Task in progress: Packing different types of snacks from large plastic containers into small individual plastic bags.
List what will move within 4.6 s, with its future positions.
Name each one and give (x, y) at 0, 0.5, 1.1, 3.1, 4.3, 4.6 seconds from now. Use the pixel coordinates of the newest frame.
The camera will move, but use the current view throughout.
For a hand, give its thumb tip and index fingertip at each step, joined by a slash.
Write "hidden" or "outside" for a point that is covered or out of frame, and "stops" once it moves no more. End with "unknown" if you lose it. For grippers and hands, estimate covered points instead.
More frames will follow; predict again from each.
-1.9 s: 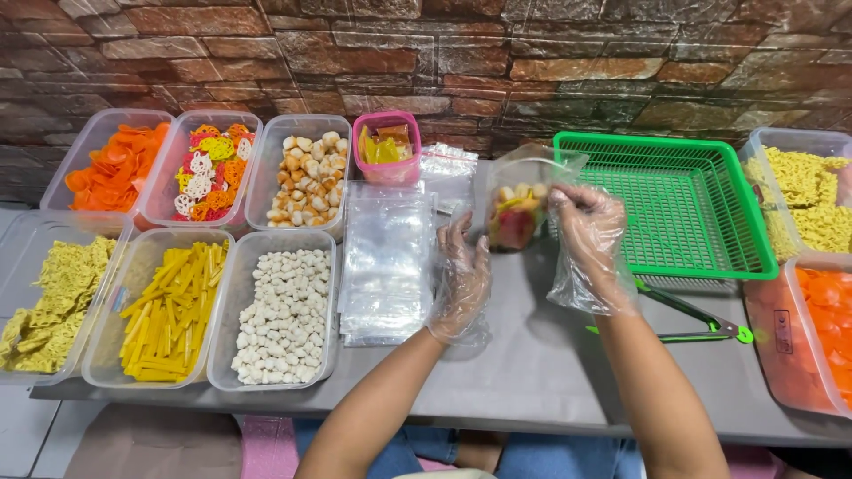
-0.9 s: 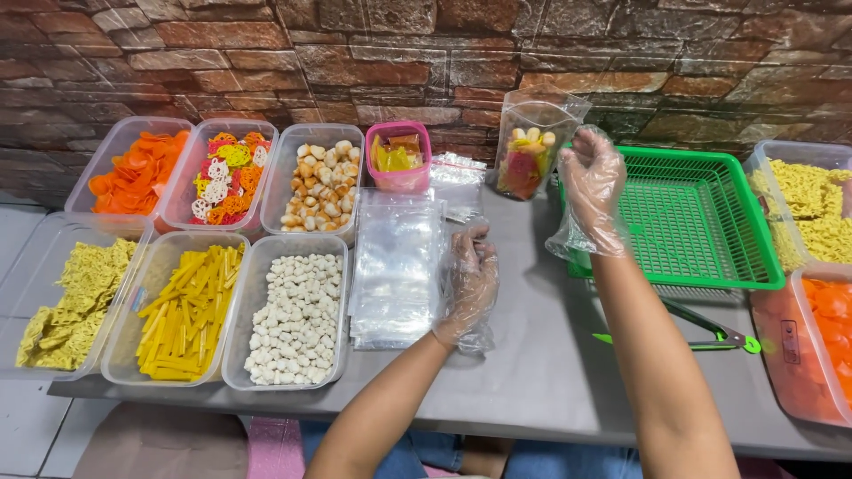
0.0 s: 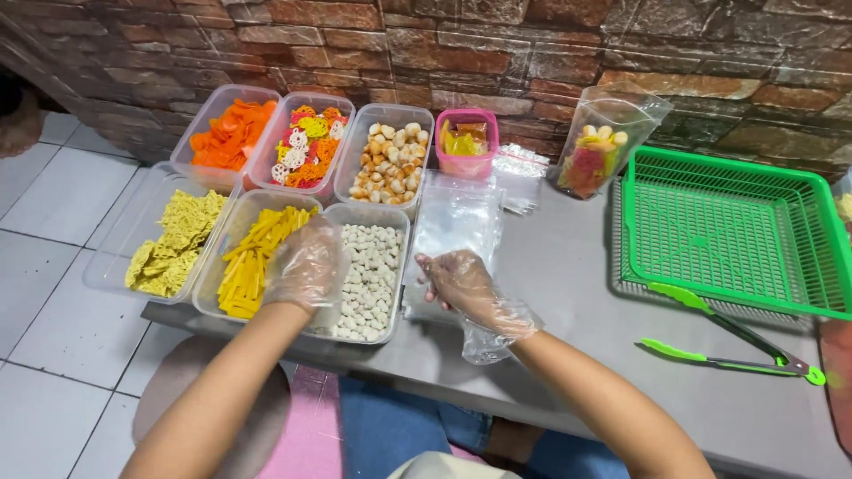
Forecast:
clear tub of white snacks: (359, 274) (353, 274) (348, 252) (556, 286) (566, 289) (566, 289)
small clear zip bag with red strip: hidden hidden hidden hidden (577, 218) (561, 238)
left hand: (341, 240)/(334, 243) (314, 256)/(310, 253) (316, 234)/(302, 225) (493, 237)/(507, 230) (557, 214)/(555, 210) (566, 225)/(565, 220)
right hand: (419, 257)/(420, 281) (385, 263)/(392, 292) (401, 239)/(405, 268) (539, 197)/(547, 195) (598, 206)/(604, 192) (559, 219)/(567, 213)

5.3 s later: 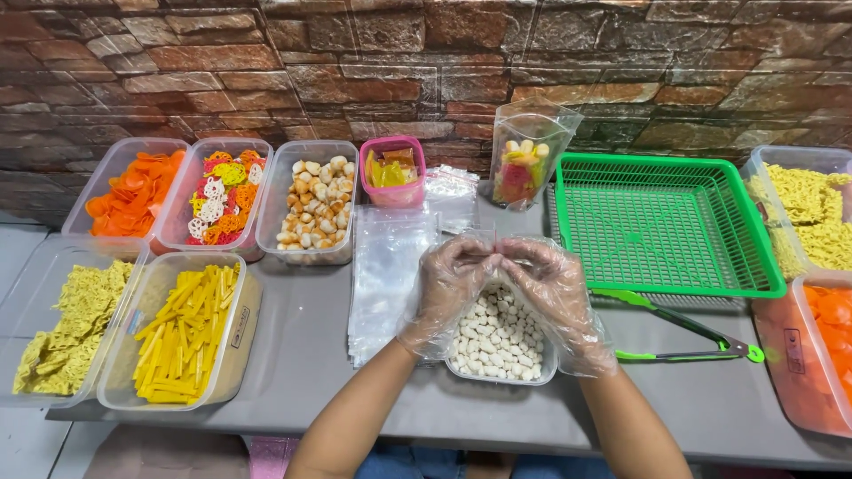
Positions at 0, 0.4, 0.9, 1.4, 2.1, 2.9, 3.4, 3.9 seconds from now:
small clear zip bag with red strip: (495, 263) (497, 264) (500, 259) (500, 260) (494, 264) (494, 266) (505, 281) (506, 279)
left hand: (505, 256)/(490, 249) (505, 257)/(494, 248) (511, 269)/(500, 247) (508, 271)/(501, 248) (498, 255)/(496, 250) (490, 263)/(489, 256) (504, 273)/(505, 264) (495, 302)/(499, 247)
right hand: (500, 263)/(506, 241) (499, 265)/(506, 240) (508, 252)/(510, 239) (504, 255)/(509, 239) (503, 256)/(524, 242) (501, 271)/(506, 259) (503, 291)/(500, 266) (506, 299)/(503, 271)

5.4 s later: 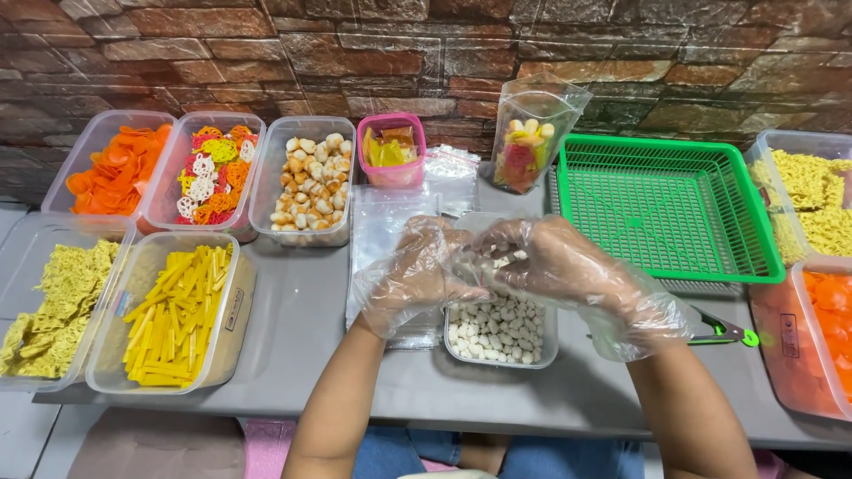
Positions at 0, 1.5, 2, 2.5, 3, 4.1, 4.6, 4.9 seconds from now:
small clear zip bag with red strip: (473, 266) (477, 267) (478, 265) (486, 256) (502, 258) (484, 238) (499, 249) (497, 244)
handful of white snacks: (506, 258) (500, 263) (475, 268) (478, 262) (499, 264) (486, 246) (496, 251) (499, 252)
left hand: (499, 281)/(486, 260) (488, 295)/(480, 248) (497, 296)/(485, 244) (500, 266)/(498, 232) (513, 277)/(508, 258) (505, 259)/(490, 225) (519, 262)/(508, 245) (510, 256)/(498, 240)
right hand: (495, 283)/(477, 252) (492, 283)/(485, 267) (508, 288)/(505, 277) (500, 263)/(492, 258) (514, 256)/(512, 253) (496, 271)/(510, 232) stops

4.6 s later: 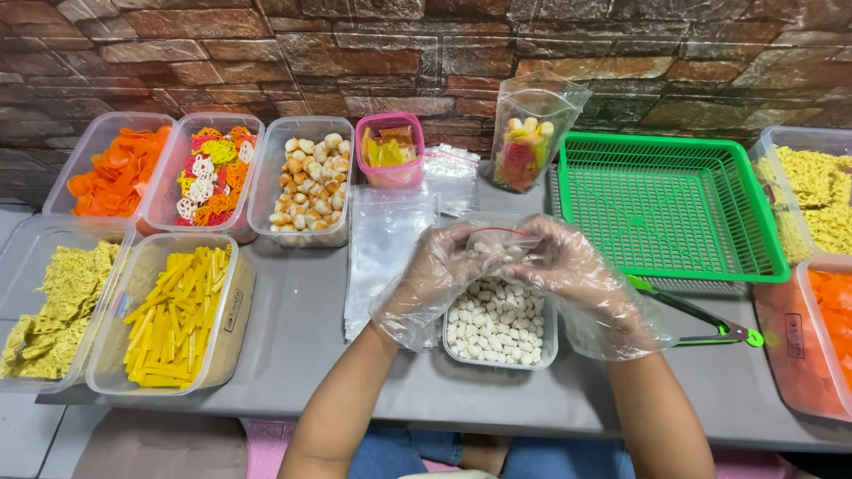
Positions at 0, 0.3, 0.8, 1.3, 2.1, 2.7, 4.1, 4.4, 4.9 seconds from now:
left hand: (517, 262)/(507, 245) (509, 256)/(496, 240) (493, 244)/(487, 225) (500, 269)/(505, 246) (509, 276)/(507, 252) (504, 267)/(498, 251) (517, 259)/(512, 247) (510, 267)/(501, 254) (514, 276)/(509, 246)

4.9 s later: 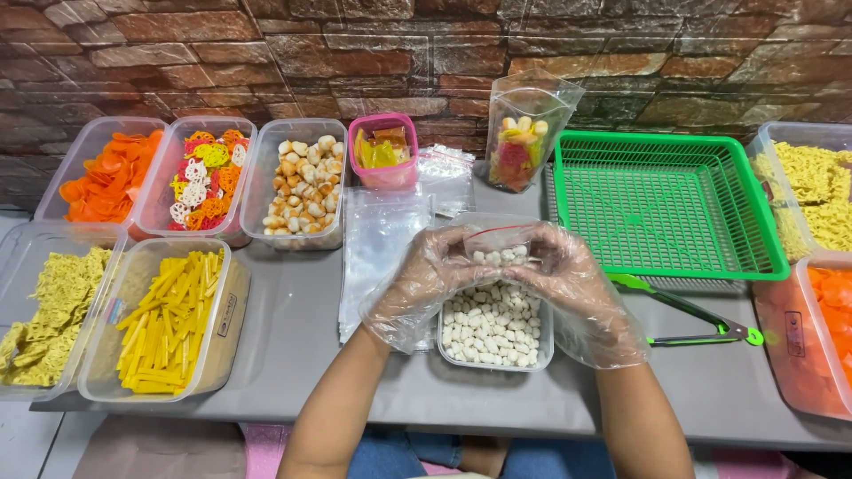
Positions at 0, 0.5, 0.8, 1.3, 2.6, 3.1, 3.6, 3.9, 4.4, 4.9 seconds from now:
small clear zip bag with red strip: (498, 249) (497, 251) (493, 251) (496, 261) stops
handful of white snacks: (498, 257) (496, 259) (491, 258) (494, 267) (498, 278) stops
left hand: (508, 277)/(503, 247) (498, 282)/(500, 255) (490, 280)/(504, 255) (509, 289)/(520, 254) (498, 266)/(501, 254) (490, 259)/(493, 252) (503, 249)/(504, 246) (503, 250)/(503, 248) (505, 252)/(504, 249) (506, 256)/(501, 243)
right hand: (499, 275)/(510, 240) (501, 276)/(512, 242) (507, 274)/(514, 244) (520, 253)/(527, 239) (490, 262)/(498, 255) (528, 236)/(515, 238) (509, 253)/(515, 244) stops

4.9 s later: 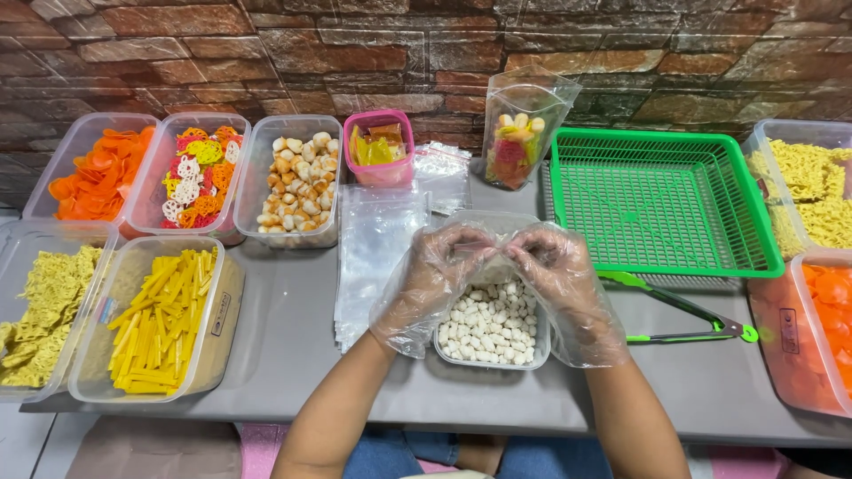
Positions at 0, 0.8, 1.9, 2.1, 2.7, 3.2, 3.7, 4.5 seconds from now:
small clear zip bag with red strip: (497, 262) (498, 258) (490, 260) (492, 259) (500, 243) (494, 238) (492, 263) (489, 263)
handful of white snacks: (495, 271) (496, 266) (490, 272) (492, 272) (499, 252) (493, 253) (489, 278) (487, 273)
left hand: (502, 254)/(497, 241) (490, 255)/(488, 231) (491, 255)/(484, 211) (487, 260)/(484, 209) (481, 240)/(480, 204) (494, 234)/(498, 228) (488, 239)/(495, 233) (498, 242)/(500, 230)
right hand: (499, 250)/(506, 247) (522, 247)/(543, 239) (496, 261)/(515, 230) (492, 262)/(510, 238) (517, 240)/(531, 225) (497, 251)/(510, 227) (511, 251)/(512, 236) (517, 255)/(507, 255)

